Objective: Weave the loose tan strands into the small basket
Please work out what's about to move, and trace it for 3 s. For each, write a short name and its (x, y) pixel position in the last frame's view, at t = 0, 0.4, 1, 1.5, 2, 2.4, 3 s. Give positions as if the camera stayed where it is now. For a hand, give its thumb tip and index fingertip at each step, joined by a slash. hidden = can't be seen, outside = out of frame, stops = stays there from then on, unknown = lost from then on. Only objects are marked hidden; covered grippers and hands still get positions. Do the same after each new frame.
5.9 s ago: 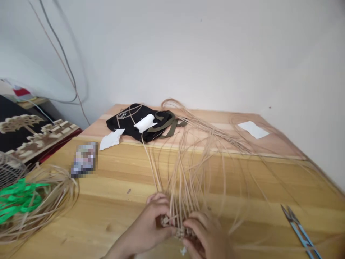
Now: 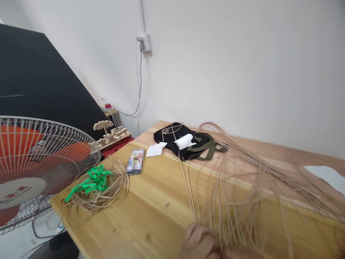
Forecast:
left hand: (216, 249)/(217, 249) outside outside/(215, 249) outside/(212, 258) outside/(214, 250) outside/(214, 255) (206, 258)/(210, 246)

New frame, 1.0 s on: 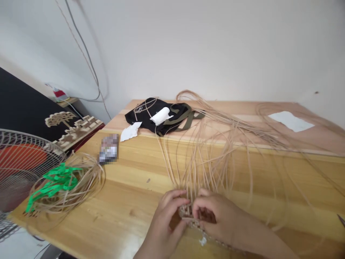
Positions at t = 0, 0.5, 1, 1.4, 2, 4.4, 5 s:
small woven tan basket with loose strands: (198, 223) (199, 225) (198, 220) (199, 222) (198, 221) (208, 219) (207, 168)
left hand: (185, 217)/(191, 204) (184, 218)/(188, 212) (183, 219)/(190, 205) (184, 214)/(189, 209) (184, 212)/(186, 203) (188, 224)/(188, 207) (189, 163)/(189, 155)
right hand: (203, 224)/(198, 224) (200, 218)/(199, 221) (202, 223)/(196, 216) (204, 219)/(196, 216) (203, 209)/(194, 215) (237, 254)/(243, 230) (236, 174)/(234, 183)

